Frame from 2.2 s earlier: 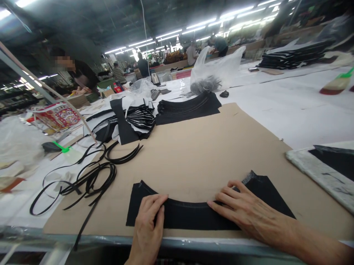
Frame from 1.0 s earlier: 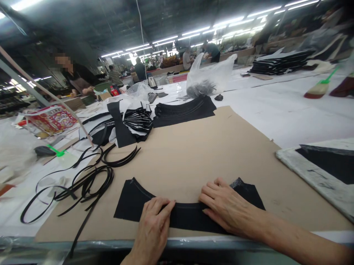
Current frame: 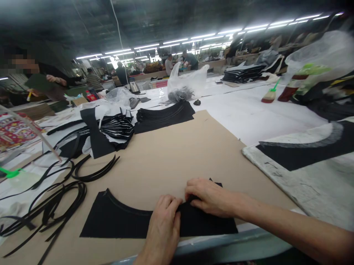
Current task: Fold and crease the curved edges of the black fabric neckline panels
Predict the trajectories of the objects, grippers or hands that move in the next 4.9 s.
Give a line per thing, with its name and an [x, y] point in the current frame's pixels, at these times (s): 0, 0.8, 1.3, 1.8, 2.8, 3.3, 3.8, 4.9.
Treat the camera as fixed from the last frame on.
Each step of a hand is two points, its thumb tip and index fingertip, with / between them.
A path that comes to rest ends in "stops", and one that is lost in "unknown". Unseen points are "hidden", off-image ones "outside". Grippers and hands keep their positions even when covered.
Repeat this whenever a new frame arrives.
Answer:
black neckline panel with folded edge: [146, 225] [150, 223] [151, 226] [159, 226] [164, 225] [168, 223] [170, 223] [174, 221]
left hand: [175, 212]/[185, 204] [178, 223]/[187, 203] [179, 219]/[190, 203] [192, 203]/[202, 198] [196, 202]/[203, 192] [197, 203]/[205, 192] [198, 202]/[207, 188] [200, 202]/[211, 185]
right hand: [195, 202]/[189, 204] [200, 203]/[192, 204] [203, 199]/[201, 197] [206, 196]/[204, 193] [213, 190]/[208, 191] [216, 187]/[213, 190] [220, 186]/[212, 189] [223, 186]/[217, 183]

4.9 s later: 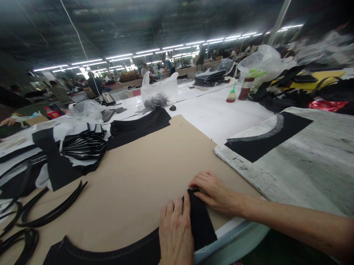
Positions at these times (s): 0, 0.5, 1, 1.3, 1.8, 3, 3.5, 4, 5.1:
black neckline panel with folded edge: [148, 250] [149, 249] [134, 258] [138, 259] [137, 263] [138, 254] [109, 249] [136, 181] [149, 147]
left hand: [178, 216]/[187, 194] [184, 209]/[188, 190] [166, 224]/[176, 206] [169, 236]/[178, 210] [171, 243]/[176, 216] outside/[111, 247] outside [84, 168]/[81, 164] [144, 150]/[145, 143]
right hand: [197, 192]/[191, 191] [198, 194]/[195, 194] [198, 200]/[184, 197] [203, 194]/[187, 191] [193, 210]/[175, 210] unknown

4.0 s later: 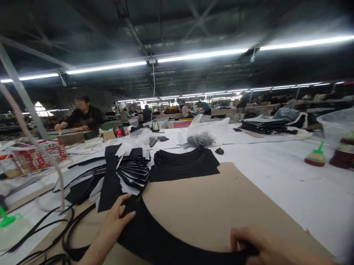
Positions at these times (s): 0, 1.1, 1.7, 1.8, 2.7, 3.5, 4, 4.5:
black neckline panel with folded edge: [177, 252] [192, 197] [191, 195] [193, 192] stops
left hand: [138, 209]/[133, 198] [192, 202]/[191, 191] [192, 198]/[192, 187] [199, 197]/[199, 186] outside/[335, 258] outside outside outside

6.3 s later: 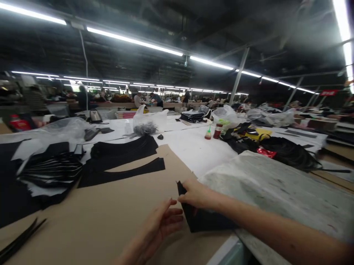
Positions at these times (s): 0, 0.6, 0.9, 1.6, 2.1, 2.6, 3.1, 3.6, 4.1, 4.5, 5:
black neckline panel with grey curved strip: [213, 221] outside outside [73, 231] [72, 203] [42, 259] outside outside outside outside [109, 264]
left hand: [172, 197]/[178, 203] outside [31, 258]/[36, 252] [77, 148]/[74, 140] [62, 132]/[56, 124] outside outside outside outside outside outside
right hand: [178, 200]/[180, 197] outside outside outside/[100, 251] outside/[91, 240] [138, 252]/[139, 246] [151, 258]/[145, 235] [159, 254]/[154, 240] outside [171, 219]/[162, 210] [146, 264]/[134, 251]

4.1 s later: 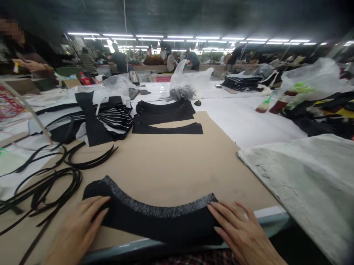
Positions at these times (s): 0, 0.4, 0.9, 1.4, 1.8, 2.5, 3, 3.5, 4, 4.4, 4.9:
black neckline panel with grey curved strip: [160, 226] [168, 185] [168, 183] [165, 185] [165, 184] [165, 183] [161, 184] [162, 184] [160, 183] stops
left hand: [103, 212]/[107, 197] [123, 190]/[128, 181] [147, 198]/[151, 203] [139, 200]/[143, 205] [133, 203]/[143, 203] [108, 217]/[112, 225] [126, 200]/[131, 184] [115, 204]/[121, 185] [117, 204]/[118, 184] stops
right hand: [220, 225]/[209, 208] [214, 173]/[205, 165] [192, 193]/[182, 183] [193, 194]/[184, 182] [193, 193]/[184, 182] [195, 193]/[185, 182] [209, 190]/[201, 175] [220, 187]/[212, 172] [209, 188]/[205, 191] [215, 184]/[208, 189] [221, 193]/[216, 199]

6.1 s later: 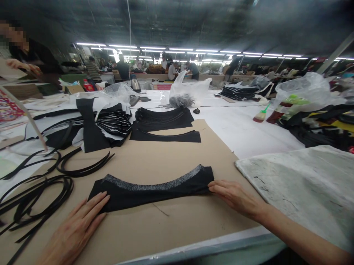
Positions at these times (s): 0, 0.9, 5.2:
black neckline panel with grey curved strip: [155, 194] [151, 208] [204, 184]
left hand: [104, 220]/[111, 197] [84, 231]/[96, 212] unknown
right hand: [219, 189]/[210, 193] [223, 204]/[214, 203] [261, 162]/[242, 156]

